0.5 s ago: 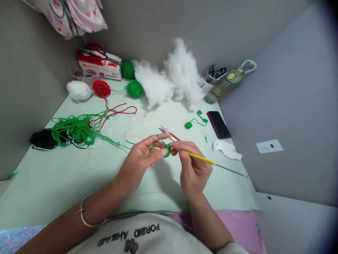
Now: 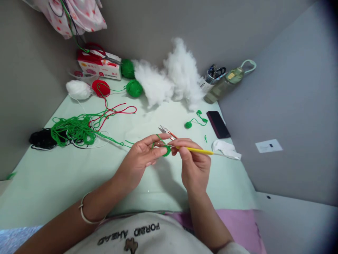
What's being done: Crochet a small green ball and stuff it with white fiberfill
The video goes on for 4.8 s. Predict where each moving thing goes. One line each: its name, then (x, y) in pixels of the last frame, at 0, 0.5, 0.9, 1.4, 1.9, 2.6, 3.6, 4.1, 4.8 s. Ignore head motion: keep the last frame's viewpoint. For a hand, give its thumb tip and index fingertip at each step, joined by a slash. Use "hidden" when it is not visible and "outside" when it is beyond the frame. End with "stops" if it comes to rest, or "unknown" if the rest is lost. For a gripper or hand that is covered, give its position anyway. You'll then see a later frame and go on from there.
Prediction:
yellow-handled crochet hook: (200, 151) (206, 153) (207, 162) (202, 147) (198, 157) (203, 148) (204, 157) (191, 175) (183, 173)
small green crochet piece with working yarn: (167, 150) (163, 149) (163, 147) (164, 153) (165, 150) (160, 146) (160, 150) (164, 152) (163, 155)
right hand: (184, 147)/(176, 146) (187, 150)/(177, 149) (182, 153)/(173, 149) (189, 145)/(181, 147) (175, 151)/(168, 147) (183, 146)/(176, 145) (183, 154)/(173, 150) (174, 157)/(169, 151) (173, 155)/(166, 148)

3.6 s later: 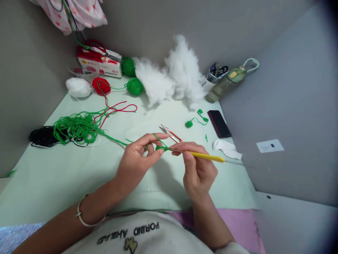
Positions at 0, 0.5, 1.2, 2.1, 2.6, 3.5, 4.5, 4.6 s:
yellow-handled crochet hook: (206, 157) (193, 175) (185, 173) (203, 143) (212, 159) (204, 144) (204, 154) (194, 167)
small green crochet piece with working yarn: (161, 149) (166, 152) (164, 155) (164, 149) (164, 146) (170, 149) (166, 148) (164, 147)
left hand: (165, 149)/(167, 137) (167, 146)/(171, 136) (168, 146)/(172, 135) (166, 147)/(170, 136) (167, 144)/(171, 134) (171, 146)/(175, 136) (171, 147)/(171, 131) (170, 146)/(170, 130)
right hand: (185, 153)/(175, 149) (176, 157)/(171, 150) (174, 154)/(168, 147) (191, 143)/(181, 145) (185, 151)/(177, 146) (189, 141)/(180, 142) (178, 150)/(171, 146) (175, 153)/(168, 146)

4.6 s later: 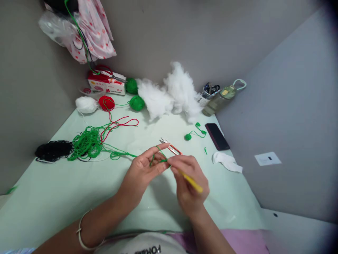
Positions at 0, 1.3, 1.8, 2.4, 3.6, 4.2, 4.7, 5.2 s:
yellow-handled crochet hook: (192, 182) (202, 182) (187, 187) (199, 158) (217, 170) (206, 165) (206, 167) (206, 177)
small green crochet piece with working yarn: (164, 162) (164, 163) (164, 168) (164, 167) (157, 158) (164, 165) stops
left hand: (170, 161)/(169, 146) (166, 161)/(170, 149) (167, 160)/(171, 150) (165, 167)/(170, 154) (161, 157)/(165, 146) (167, 161)/(165, 160) stops
right hand: (174, 168)/(168, 161) (179, 169)/(171, 166) (176, 168)/(168, 163) (188, 157)/(179, 161) (194, 162)/(186, 160) (190, 162)/(182, 162) (189, 163)/(182, 162) (186, 167)/(178, 167)

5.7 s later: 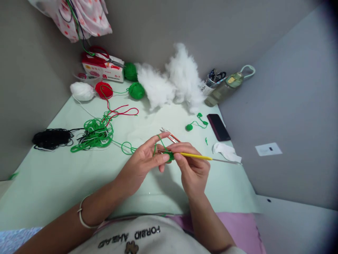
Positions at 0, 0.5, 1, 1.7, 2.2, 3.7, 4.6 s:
yellow-handled crochet hook: (198, 157) (201, 146) (208, 163) (199, 157) (203, 152) (203, 158) (196, 144)
small green crochet piece with working yarn: (169, 157) (164, 153) (161, 153) (167, 157) (166, 153) stops
left hand: (171, 153)/(171, 135) (165, 153)/(168, 136) (166, 154)/(164, 134) (170, 156)/(173, 140) (168, 151)/(172, 139) (169, 153)/(171, 138) (166, 153)/(169, 142)
right hand: (176, 153)/(173, 152) (186, 147)/(179, 149) (184, 158)/(178, 153) (178, 153)/(173, 152) (187, 150)/(179, 150) (179, 152)/(172, 150) (185, 143)/(178, 148)

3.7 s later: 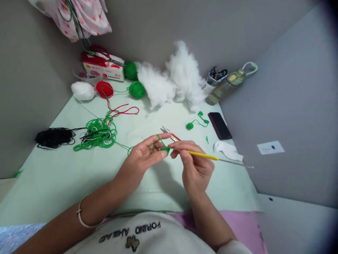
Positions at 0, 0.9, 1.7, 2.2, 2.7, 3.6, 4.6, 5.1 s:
yellow-handled crochet hook: (203, 155) (196, 141) (201, 150) (205, 151) (203, 160) (176, 180) (199, 151) (202, 158)
left hand: (169, 151)/(171, 136) (166, 151)/(169, 140) (163, 153)/(165, 140) (164, 149)/(168, 136) (165, 146)/(170, 139) (166, 150)/(166, 135) (169, 151)/(172, 137) (165, 153)/(168, 137)
right hand: (179, 149)/(172, 148) (185, 141)/(178, 146) (184, 150)/(174, 152) (185, 149)/(176, 149) (179, 152)/(172, 148) (168, 158)/(160, 154) (182, 147)/(175, 147) (182, 153)/(173, 152)

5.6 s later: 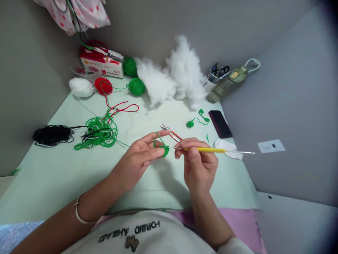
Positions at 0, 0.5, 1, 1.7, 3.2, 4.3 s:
yellow-handled crochet hook: (209, 150) (207, 160) (201, 142) (205, 149) (203, 159) (204, 145)
right hand: (189, 147)/(181, 147) (182, 151)/(175, 148) (189, 142)/(179, 146) (187, 148)/(177, 148) (179, 153)/(172, 152) (188, 146)/(178, 148)

